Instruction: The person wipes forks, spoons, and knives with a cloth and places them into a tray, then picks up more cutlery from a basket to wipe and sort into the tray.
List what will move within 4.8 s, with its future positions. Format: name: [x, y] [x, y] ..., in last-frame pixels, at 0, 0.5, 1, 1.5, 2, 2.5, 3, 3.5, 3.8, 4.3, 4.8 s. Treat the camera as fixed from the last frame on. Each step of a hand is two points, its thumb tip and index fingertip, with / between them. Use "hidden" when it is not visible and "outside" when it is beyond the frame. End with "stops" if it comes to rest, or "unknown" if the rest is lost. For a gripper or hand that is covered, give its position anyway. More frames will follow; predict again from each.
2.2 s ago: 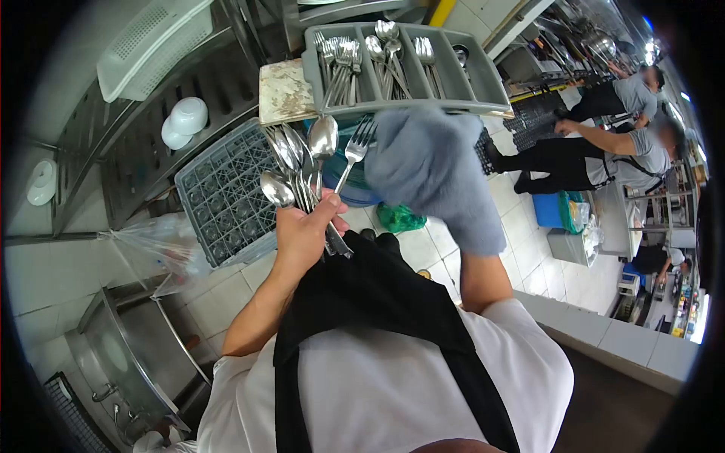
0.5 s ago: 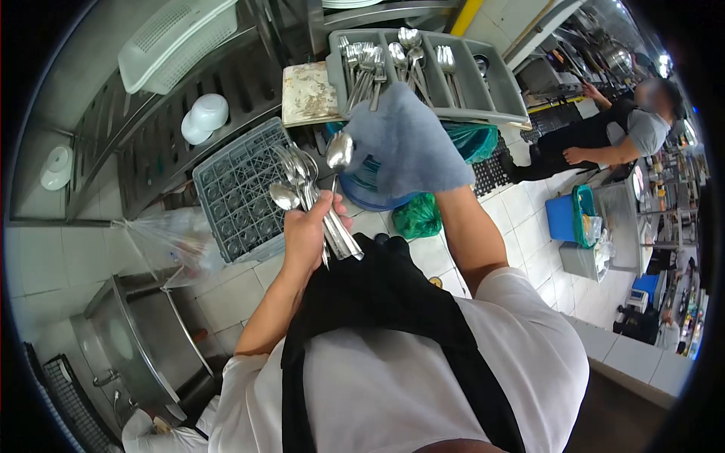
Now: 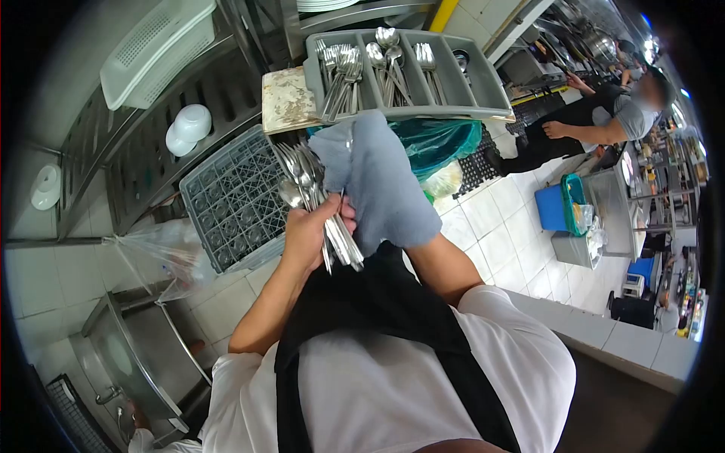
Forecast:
blue-grey cloth: [379, 181] [380, 162] [392, 168] [395, 208] [441, 110] [472, 148] [418, 182] [390, 230] [393, 209] [416, 204] [427, 172]
bunch of mixed spoons and forks: [314, 195] [314, 193] [327, 195] [327, 174] [360, 207] [338, 189] [336, 196] [318, 216] [315, 229] [344, 222] [334, 208]
metal spoon: [343, 183] [345, 177] [367, 173] [395, 115] hidden hidden hidden hidden hidden hidden hidden
metal fork: hidden hidden hidden hidden hidden [376, 170] [376, 199] [355, 225] [362, 202] [368, 126] hidden
left hand: [336, 192]/[342, 196] [342, 196]/[343, 196] [355, 200]/[357, 201] [352, 186]/[354, 190] [370, 229]/[371, 209] [376, 194]/[374, 203] [374, 206]/[376, 216] [350, 231]/[358, 236] [352, 241]/[360, 247] [360, 235]/[374, 238] [369, 210]/[371, 208]
right hand: [332, 149]/[346, 150] [360, 161]/[360, 148] [361, 152]/[370, 139] [359, 207]/[361, 182] [447, 117]/[440, 110] [452, 147]/[448, 136] [377, 176]/[395, 146] [344, 205]/[355, 182] [356, 195]/[360, 186] [390, 211]/[392, 198] [383, 174]/[383, 160]

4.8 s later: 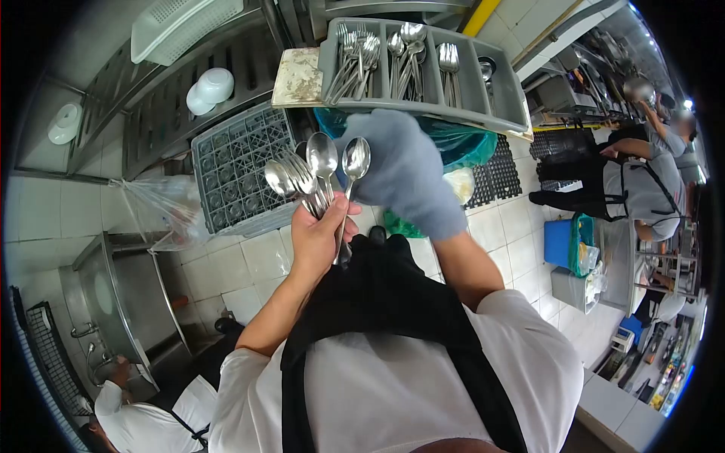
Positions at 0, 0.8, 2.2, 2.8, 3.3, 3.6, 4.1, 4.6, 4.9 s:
blue-grey cloth: [406, 168] [386, 181] [430, 172] [405, 178] [416, 163] [393, 208] [412, 158] [397, 174] [398, 178]
bunch of mixed spoons and forks: [308, 188] [329, 179] [311, 179] [336, 171] [343, 184] [335, 178] [319, 186] [322, 178] [319, 177]
metal spoon: [352, 177] [360, 205] hidden hidden hidden hidden hidden hidden hidden
metal spoon: [324, 168] [341, 162] [353, 164] [365, 187] [383, 172] [379, 125] hidden hidden hidden
metal fork: hidden hidden hidden hidden hidden hidden [350, 180] [357, 190] [358, 168]
left hand: [342, 196]/[347, 195] [359, 196]/[365, 204] [346, 195]/[352, 197] [364, 193]/[365, 197] [367, 206]/[369, 213] [358, 200]/[360, 209] [345, 207]/[353, 205] [353, 202]/[355, 208] [348, 200]/[351, 207]
right hand: [359, 161]/[360, 147] [349, 163]/[360, 145] [391, 163]/[386, 140] [390, 174]/[391, 151] [371, 132]/[386, 129] [358, 200]/[364, 172] [373, 170]/[367, 148] [375, 166]/[375, 145] [363, 163]/[371, 147]

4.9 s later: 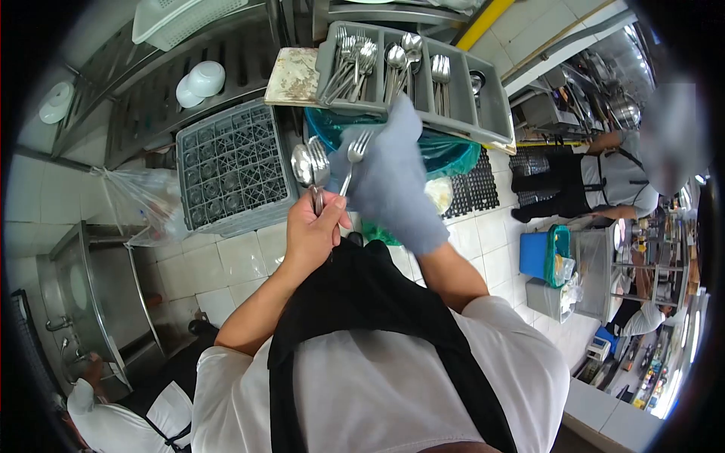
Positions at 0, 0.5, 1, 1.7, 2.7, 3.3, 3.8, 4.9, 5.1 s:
blue-grey cloth: [392, 177] [380, 190] [393, 124] [390, 173] [394, 196] [446, 121] [445, 140] [394, 185] [403, 180]
bunch of mixed spoons and forks: [313, 172] [305, 173] [310, 187] [318, 165] [336, 179] [340, 184] [327, 152] [338, 171] [332, 172]
metal fork: [352, 165] [371, 122] hidden hidden hidden hidden hidden hidden hidden
metal spoon: hidden hidden [336, 191] [348, 185] [380, 120] hidden hidden hidden hidden
metal fork: hidden hidden hidden hidden hidden [356, 200] [351, 161] [364, 179] [361, 171]
left hand: [340, 196]/[342, 204] [336, 194]/[338, 206] [328, 211]/[338, 202] [347, 191]/[348, 197] [344, 201]/[355, 205] [347, 216]/[355, 213] [345, 179]/[351, 172] [348, 194]/[354, 203] [347, 197]/[353, 208]
right hand: [358, 160]/[368, 145] [346, 187]/[360, 180] [377, 133]/[380, 129] [364, 144]/[372, 144] [361, 196]/[368, 170] [432, 132]/[427, 127] [420, 129]/[422, 124] [349, 176]/[362, 162] [359, 170]/[377, 164]

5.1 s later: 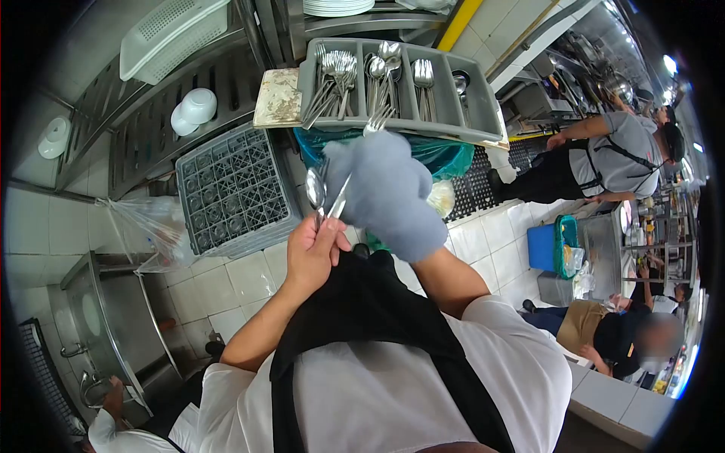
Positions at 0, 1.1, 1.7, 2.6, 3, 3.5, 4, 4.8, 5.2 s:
blue-grey cloth: [387, 193] [359, 199] [400, 199] [378, 142] [353, 195] [378, 210] [393, 184] [385, 147] outside
metal fork: hidden [332, 205] [361, 170] hidden hidden hidden hidden hidden hidden
metal spoon: hidden [316, 181] [321, 175] [323, 189] [334, 204] [343, 183] [376, 98] [391, 109] [391, 109]
left hand: [334, 215]/[342, 225] [332, 208]/[341, 217] [346, 204]/[353, 213] [317, 212]/[329, 202] [334, 209]/[345, 213] [342, 207]/[352, 216] [349, 201]/[356, 210] [297, 88]/[321, 80] outside
right hand: [343, 188]/[359, 180] [327, 209]/[334, 193] [377, 182]/[385, 175] [367, 153]/[364, 141] [335, 183]/[335, 179] [344, 188]/[353, 186] [368, 167]/[371, 169] [451, 171]/[431, 161] [460, 170]/[443, 149]

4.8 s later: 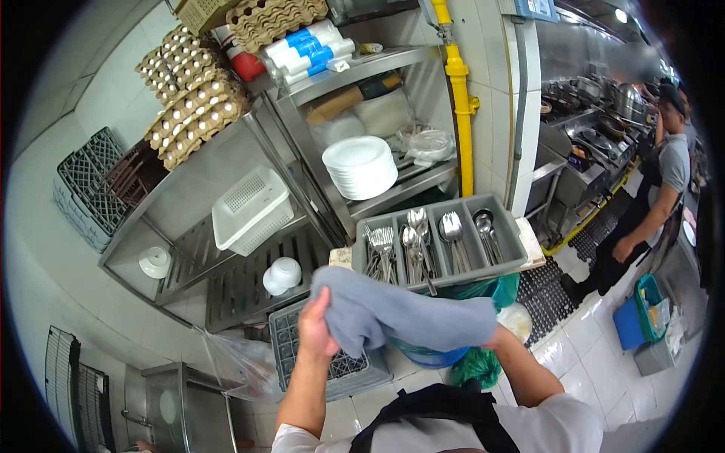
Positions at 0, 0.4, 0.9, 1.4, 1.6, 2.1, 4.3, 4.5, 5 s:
blue-grey cloth: [397, 315] [296, 222] [390, 236] [344, 254] [355, 256] [356, 195] hidden hidden [225, 118]
left hand: [325, 289]/[343, 278] [315, 244]/[282, 209] [364, 235]/[363, 232] [234, 255]/[242, 239] [218, 249]/[217, 236] [184, 213]/[185, 214] [276, 204]/[273, 194] [365, 267]/[359, 249] [396, 263]/[389, 248]
right hand: [462, 317]/[447, 312] [466, 315]/[454, 301] [400, 246]/[394, 236] [426, 156]/[410, 162] [461, 146]/[449, 144] [504, 100]/[502, 98] [381, 118]/[389, 106] [445, 200]/[448, 193] [485, 284]/[485, 279]

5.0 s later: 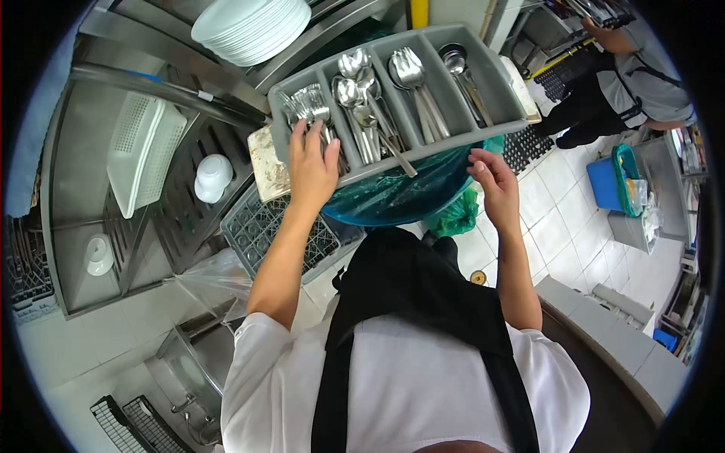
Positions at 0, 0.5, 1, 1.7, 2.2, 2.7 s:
bunch of metal forks: [314, 119] [308, 125] [315, 126] [336, 123] [304, 89] [480, 258]
left hand: [338, 144]/[321, 123] [333, 135]/[299, 133] [326, 108]/[332, 122] [302, 105]/[320, 95] [277, 111]/[323, 104] [484, 335]/[504, 314]
right hand: [478, 162]/[474, 151] [490, 202]/[487, 190] [450, 207]/[444, 193] [296, 105]/[319, 102] [259, 132]/[305, 97] [493, 327]/[495, 310]

